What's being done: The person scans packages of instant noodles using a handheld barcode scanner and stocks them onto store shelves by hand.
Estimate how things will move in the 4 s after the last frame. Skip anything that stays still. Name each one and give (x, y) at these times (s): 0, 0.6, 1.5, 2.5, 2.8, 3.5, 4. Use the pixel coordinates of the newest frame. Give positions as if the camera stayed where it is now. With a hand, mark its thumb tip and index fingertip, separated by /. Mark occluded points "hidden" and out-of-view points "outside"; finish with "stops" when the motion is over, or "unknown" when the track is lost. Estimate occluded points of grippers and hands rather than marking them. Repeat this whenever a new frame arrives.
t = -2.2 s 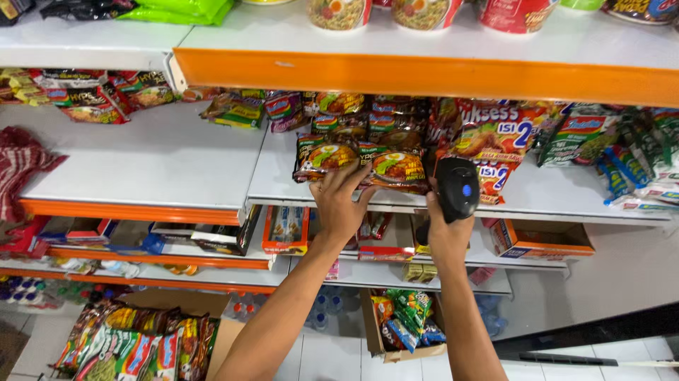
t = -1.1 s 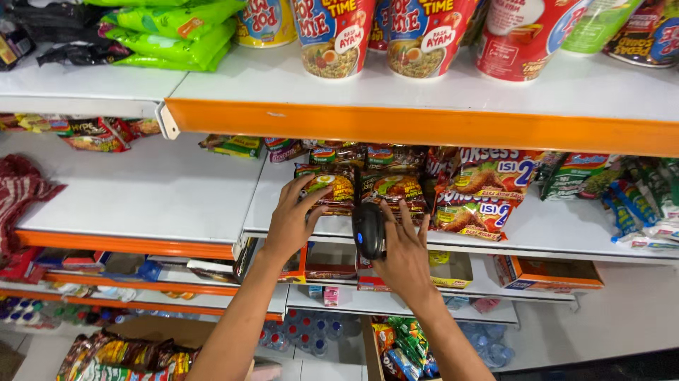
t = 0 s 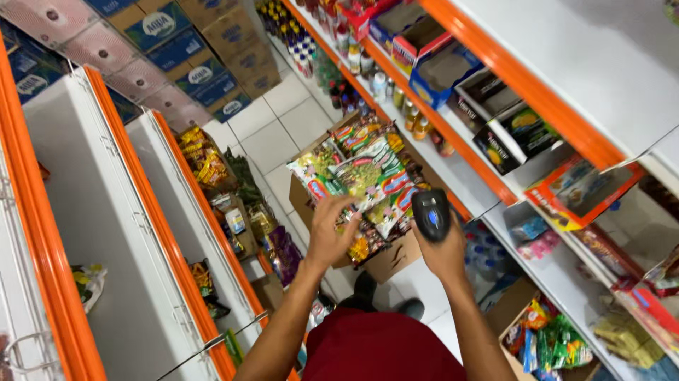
black handheld barcode scanner: (431, 215) (407, 203) (475, 256) (496, 275) (531, 315) (615, 379) outside
green and white Indomie noodle packet: (367, 175) (367, 175) (393, 233) (448, 222) (487, 248) (581, 320) outside
left hand: (359, 215)/(356, 200) (371, 207)/(361, 150) (348, 206)/(392, 228) (410, 228)/(418, 204) (438, 238)/(448, 218) (496, 290)/(496, 263) (531, 327)/(530, 292)
right hand: (413, 225)/(432, 208) (393, 211)/(403, 199) (459, 260)/(469, 244) (461, 266)/(477, 262) (493, 295)/(512, 294) (571, 358)/(595, 357) outside

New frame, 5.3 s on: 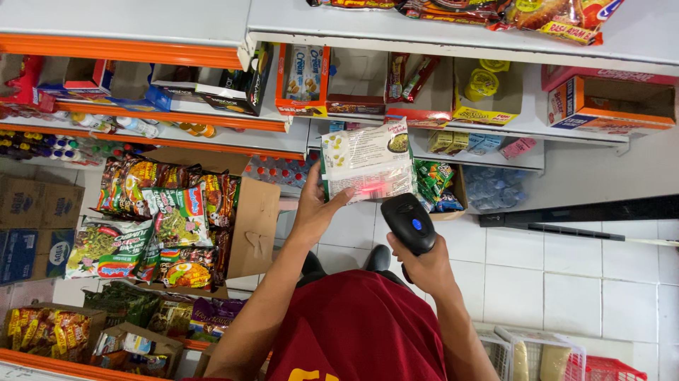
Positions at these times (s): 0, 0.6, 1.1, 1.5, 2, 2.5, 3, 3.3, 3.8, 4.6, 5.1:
black handheld barcode scanner: (408, 223) (483, 208) (523, 209) (524, 218) outside outside outside outside (428, 192) (279, 206) (284, 187)
green and white Indomie noodle packet: (367, 161) (410, 168) (475, 201) (476, 242) (662, 112) outside outside outside hidden hidden hidden
green and white Indomie noodle packet: (177, 216) (177, 216) (177, 216) (177, 216) (177, 216) (177, 216) (177, 216) (177, 216) (177, 216) (229, 201) (229, 198)
left hand: (352, 191)/(333, 159) (393, 200)/(380, 174) (440, 256)/(450, 209) (460, 218)/(475, 186) (625, 111)/(622, 91) outside outside (676, 112)/outside (397, 210)/(395, 205) (223, 215)/(194, 209) (250, 222)/(209, 207)
right hand: (393, 238)/(396, 239) (458, 217)/(458, 201) (493, 220)/(502, 197) (502, 241)/(494, 218) outside outside outside outside (418, 209)/(424, 201) (276, 224)/(276, 209) (280, 207)/(284, 197)

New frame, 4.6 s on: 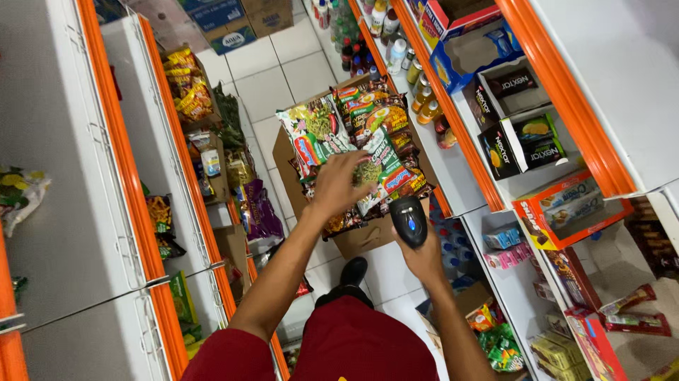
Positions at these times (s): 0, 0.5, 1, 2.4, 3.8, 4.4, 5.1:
black handheld barcode scanner: (410, 221) (423, 213) (465, 222) (509, 269) (487, 282) (468, 293) (559, 346)
green and white Indomie noodle packet: (380, 171) (378, 167) (384, 213) (432, 225) (450, 216) (445, 210) (516, 280)
left hand: (374, 179)/(365, 152) (378, 203)/(371, 162) (351, 208)/(377, 197) (398, 256)/(395, 192) (420, 240)/(408, 195) (417, 233)/(405, 188) (457, 289)/(460, 249)
right hand: (393, 229)/(403, 219) (404, 220)/(411, 216) (429, 227)/(447, 207) (464, 269)/(487, 256) (461, 295)/(459, 296) (445, 309)/(446, 311) (527, 340)/(530, 322)

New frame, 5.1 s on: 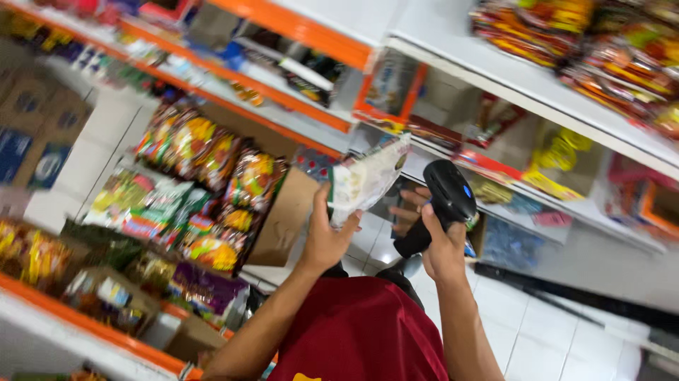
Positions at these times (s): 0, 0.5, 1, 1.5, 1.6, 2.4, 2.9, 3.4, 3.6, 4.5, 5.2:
black handheld barcode scanner: (449, 194) (592, 245) outside outside outside outside outside (433, 216) (387, 204) (308, 183) (352, 183)
green and white Indomie noodle packet: (367, 179) (558, 222) outside outside outside outside outside stops
green and white Indomie noodle packet: (138, 203) (138, 203) (138, 203) (138, 203) (138, 203) (138, 203) (138, 203) (138, 203) (138, 203) (158, 198) (275, 176)
left hand: (358, 214)/(337, 182) (503, 270)/(538, 237) (615, 277)/outside outside outside outside outside (390, 219)/(388, 213) (320, 208)/(319, 202) (189, 220)/(188, 224) (294, 204)/(260, 171)
right hand: (425, 209)/(422, 192) (546, 251)/(551, 230) outside outside outside outside outside (412, 224)/(417, 213) (372, 217)/(375, 205) (295, 208)/(296, 197) (324, 199)/(338, 186)

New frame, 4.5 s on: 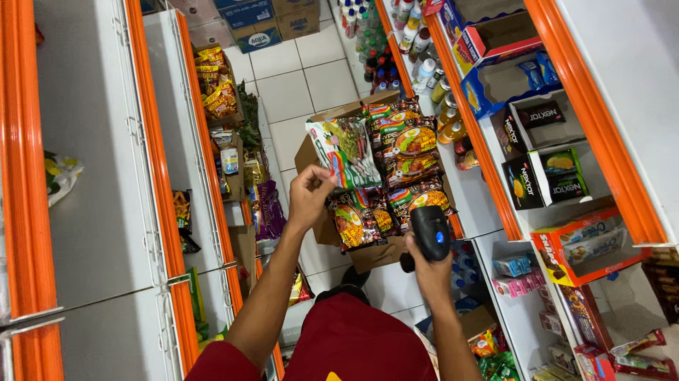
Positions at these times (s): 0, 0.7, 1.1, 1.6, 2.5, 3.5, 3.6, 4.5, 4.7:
black handheld barcode scanner: (431, 232) (462, 263) (491, 286) (533, 297) (468, 310) outside outside outside outside
green and white Indomie noodle packet: (344, 153) (436, 215) (451, 223) (481, 247) (482, 230) outside outside outside outside
left hand: (335, 179)/(330, 180) (423, 243)/(417, 197) (421, 222)/(442, 218) (438, 247)/(446, 235) (442, 240)/(447, 220) outside outside/(611, 373) outside outside
right hand: (405, 239)/(410, 231) (431, 253)/(448, 254) (462, 278)/(479, 272) (485, 288)/(516, 286) (445, 311)/(450, 309) outside outside outside outside

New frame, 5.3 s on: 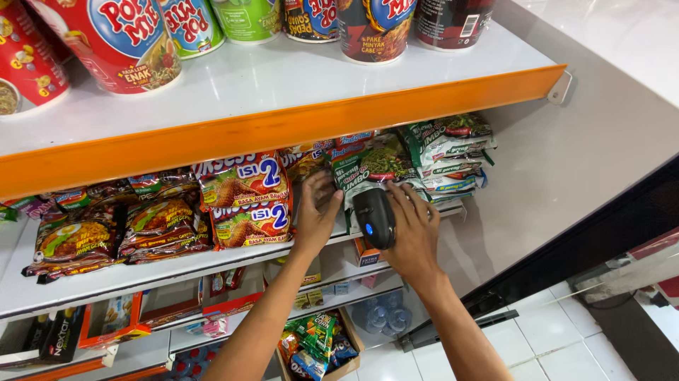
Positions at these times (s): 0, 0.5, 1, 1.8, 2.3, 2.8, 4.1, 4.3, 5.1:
black handheld barcode scanner: (375, 218) (363, 219) (364, 240) outside outside outside (62, 372) (95, 365) outside
left hand: (338, 194)/(327, 176) (334, 198)/(332, 177) (326, 250)/(327, 229) outside outside outside outside outside outside
right hand: (377, 234)/(388, 194) (362, 233)/(371, 191) (362, 245)/(369, 212) outside outside outside outside outside/(87, 379) outside

